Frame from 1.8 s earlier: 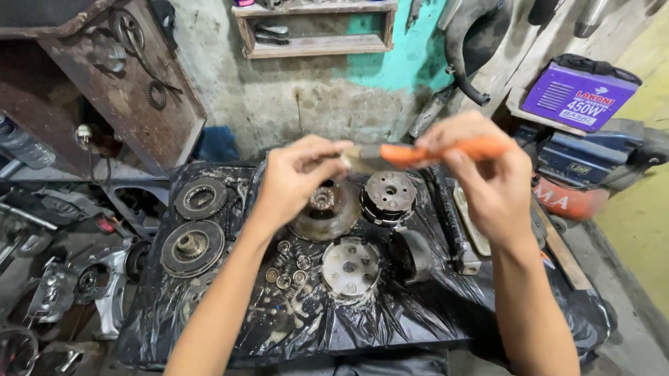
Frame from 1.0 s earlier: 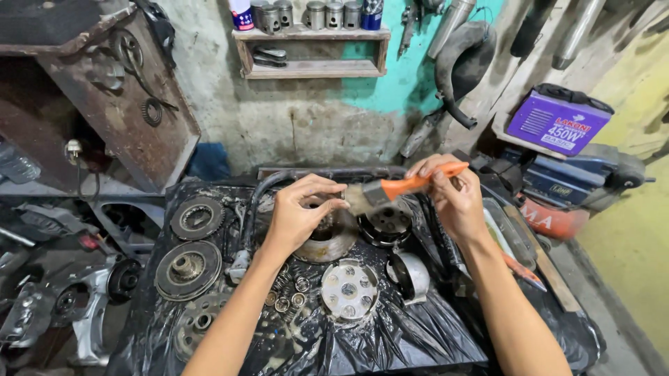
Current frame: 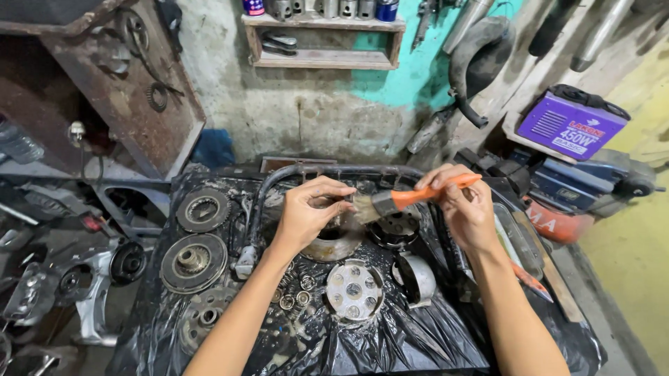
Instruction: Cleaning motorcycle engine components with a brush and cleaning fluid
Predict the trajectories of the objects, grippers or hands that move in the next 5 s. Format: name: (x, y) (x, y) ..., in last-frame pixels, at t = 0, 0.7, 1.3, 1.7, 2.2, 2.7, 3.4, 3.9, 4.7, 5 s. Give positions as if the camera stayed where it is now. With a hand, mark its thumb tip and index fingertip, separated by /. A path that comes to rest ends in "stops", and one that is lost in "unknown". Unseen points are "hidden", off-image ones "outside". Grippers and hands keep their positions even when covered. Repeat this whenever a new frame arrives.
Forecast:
left hand: (355, 202)/(353, 189) (352, 197)/(352, 182) (349, 192)/(350, 181) (340, 184)/(342, 179) (351, 194)/(349, 179) (349, 192)/(354, 189) (352, 198)/(350, 179) stops

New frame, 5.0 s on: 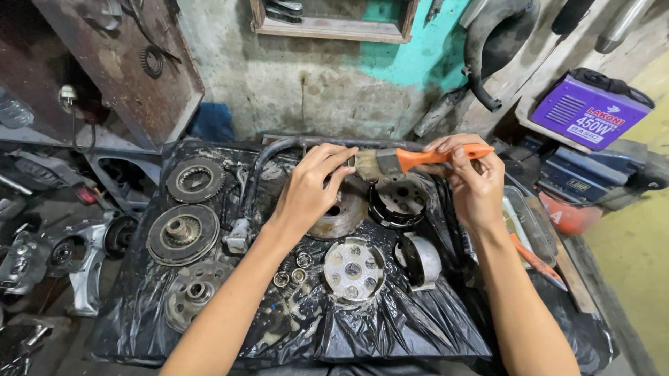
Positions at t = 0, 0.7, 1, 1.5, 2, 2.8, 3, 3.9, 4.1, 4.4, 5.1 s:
orange-handled paintbrush: (420, 158) (423, 164) (419, 164) (410, 168) (412, 168) (413, 166) (413, 166) (409, 173) (410, 168) stops
small metal ring-shaped part: (350, 161) (349, 165) (352, 167) (346, 175) stops
left hand: (352, 167)/(356, 151) (353, 171)/(353, 154) (350, 175)/(355, 157) (349, 179)/(349, 167) stops

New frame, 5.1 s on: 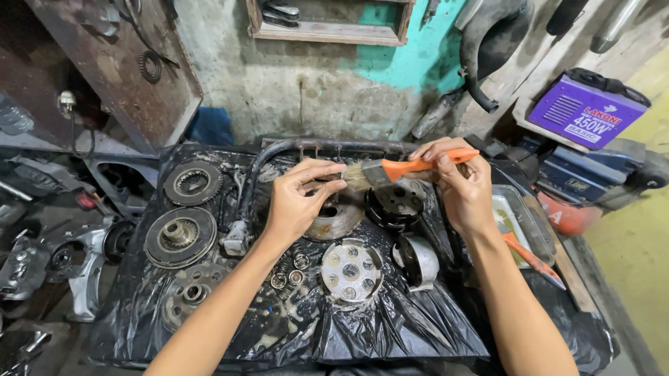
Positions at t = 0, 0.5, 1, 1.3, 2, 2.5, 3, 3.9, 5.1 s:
left hand: (345, 181)/(342, 166) (346, 181)/(339, 156) (344, 181)/(335, 153) (345, 183)/(336, 153) (346, 185)/(336, 151) stops

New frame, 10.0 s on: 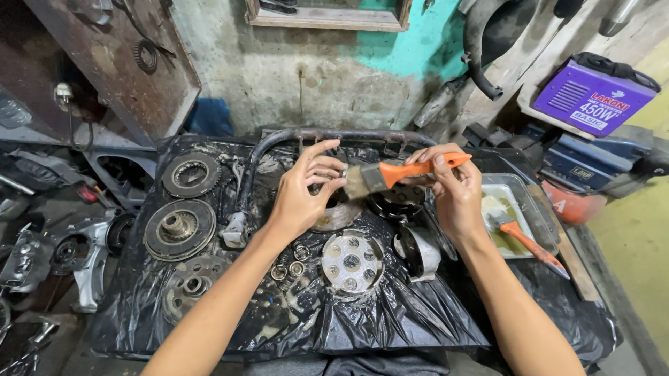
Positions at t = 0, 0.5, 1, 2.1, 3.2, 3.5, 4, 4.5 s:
orange-handled paintbrush: (405, 171) (405, 167) (406, 170) (436, 156) (429, 161) stops
left hand: (343, 181)/(336, 142) (343, 180)/(336, 142) (344, 180)/(336, 141) (347, 209)/(353, 179) (352, 243)/(368, 225) (356, 244)/(368, 225) (357, 242)/(368, 224) (357, 231)/(368, 217)
right hand: (440, 152)/(424, 160) (440, 151)/(426, 160) (442, 150)/(427, 157) (476, 140)/(462, 148) (464, 144)/(452, 152) stops

